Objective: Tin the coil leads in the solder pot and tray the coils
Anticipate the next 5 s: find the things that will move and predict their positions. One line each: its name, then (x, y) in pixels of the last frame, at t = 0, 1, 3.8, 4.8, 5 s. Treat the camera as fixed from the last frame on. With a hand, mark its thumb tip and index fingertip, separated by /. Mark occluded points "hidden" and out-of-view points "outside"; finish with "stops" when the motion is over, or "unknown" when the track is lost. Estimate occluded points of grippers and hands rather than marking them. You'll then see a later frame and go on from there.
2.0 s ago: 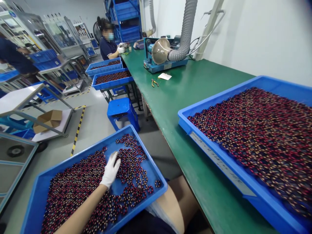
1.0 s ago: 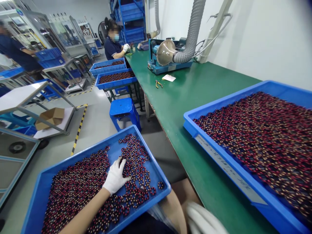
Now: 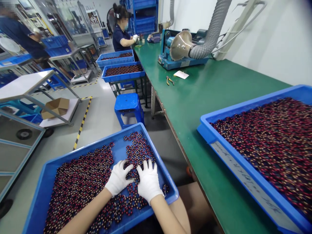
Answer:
handful of wound coils: hidden (129, 159) hidden outside outside
handful of wound coils: hidden (145, 168) outside hidden hidden
left hand: (132, 177)/(131, 165) (134, 160)/(130, 154) unknown
right hand: (138, 182)/(138, 166) (141, 175)/(137, 167) outside unknown

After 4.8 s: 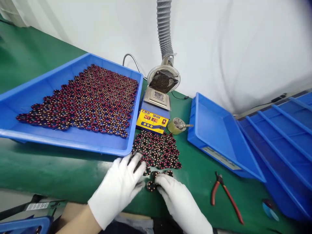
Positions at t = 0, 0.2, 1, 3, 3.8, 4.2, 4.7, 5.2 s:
handful of wound coils: (136, 166) (136, 165) (135, 172) hidden hidden hidden hidden hidden
handful of wound coils: (156, 181) (158, 181) (163, 181) hidden hidden hidden hidden hidden
left hand: (141, 178)/(144, 163) (141, 177)/(144, 164) (144, 187)/(151, 183) outside outside outside outside outside
right hand: (164, 187)/(154, 184) (169, 187)/(156, 176) (160, 197)/(159, 194) outside outside outside outside outside

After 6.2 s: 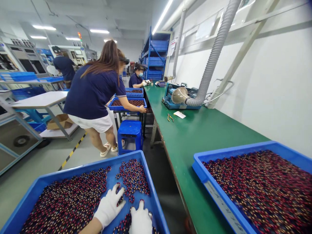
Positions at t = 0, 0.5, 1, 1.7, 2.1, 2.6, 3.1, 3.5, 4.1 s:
handful of wound coils: (118, 194) (116, 193) (116, 193) (116, 193) (116, 193) (117, 191) (115, 192) (130, 192) outside
handful of wound coils: (141, 213) (140, 213) (141, 213) (143, 213) (144, 210) (144, 210) (156, 216) (177, 226) hidden
left hand: (121, 201)/(122, 190) (122, 199)/(121, 187) (122, 196)/(121, 187) (119, 200)/(121, 188) (122, 198)/(120, 184) (122, 196)/(121, 185) (120, 191)/(119, 187) (135, 194)/(134, 187) outside

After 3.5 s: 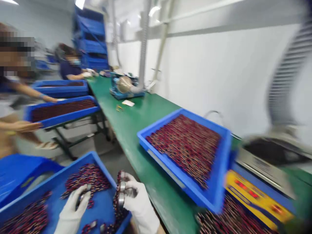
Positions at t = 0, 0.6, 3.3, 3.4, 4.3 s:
handful of wound coils: (83, 197) (196, 231) hidden hidden hidden
handful of wound coils: (122, 194) outside hidden hidden hidden
left hand: (89, 195)/(89, 189) outside/(200, 233) unknown
right hand: (116, 207)/(118, 193) outside unknown

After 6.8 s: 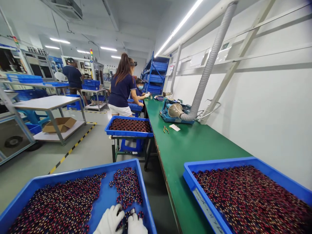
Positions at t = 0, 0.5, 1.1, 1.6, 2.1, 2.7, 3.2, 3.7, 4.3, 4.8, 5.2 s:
handful of wound coils: (118, 216) (118, 217) (113, 212) (115, 211) (115, 209) (161, 230) hidden hidden hidden hidden hidden
handful of wound coils: hidden (133, 217) (133, 216) (131, 217) (129, 215) outside hidden hidden hidden hidden hidden
left hand: (116, 226)/(123, 214) (117, 224)/(123, 215) (115, 218)/(115, 214) (116, 219)/(121, 206) (116, 218)/(120, 208) outside unknown

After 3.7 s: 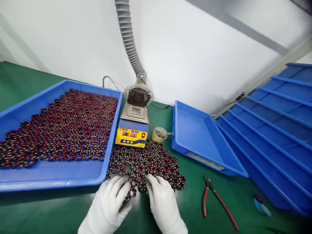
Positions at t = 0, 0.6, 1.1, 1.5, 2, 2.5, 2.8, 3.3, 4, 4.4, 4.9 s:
handful of wound coils: (148, 184) (155, 192) hidden hidden hidden hidden hidden hidden hidden hidden hidden
single wound coil with metal ring: hidden (170, 184) (160, 130) (143, 113) (134, 118) (133, 114) (135, 117) (136, 115) (132, 118) stops
left hand: (129, 196)/(130, 184) (130, 196)/(132, 185) (137, 188)/(140, 172) (133, 118)/(137, 99) (130, 119)/(138, 112) (123, 116)/(128, 102) (135, 128)/(142, 107) (129, 117)/(136, 105) (127, 113)/(128, 112) (137, 117)/(137, 112) (133, 121)/(133, 115)
right hand: (149, 184)/(146, 177) (169, 185)/(166, 179) (167, 132)/(165, 119) (150, 110)/(143, 102) (138, 117)/(136, 117) (132, 116)/(137, 108) (140, 115)/(138, 113) (142, 115)/(140, 112) (138, 118)/(136, 116) (137, 118)/(133, 115) (131, 119)/(134, 120)

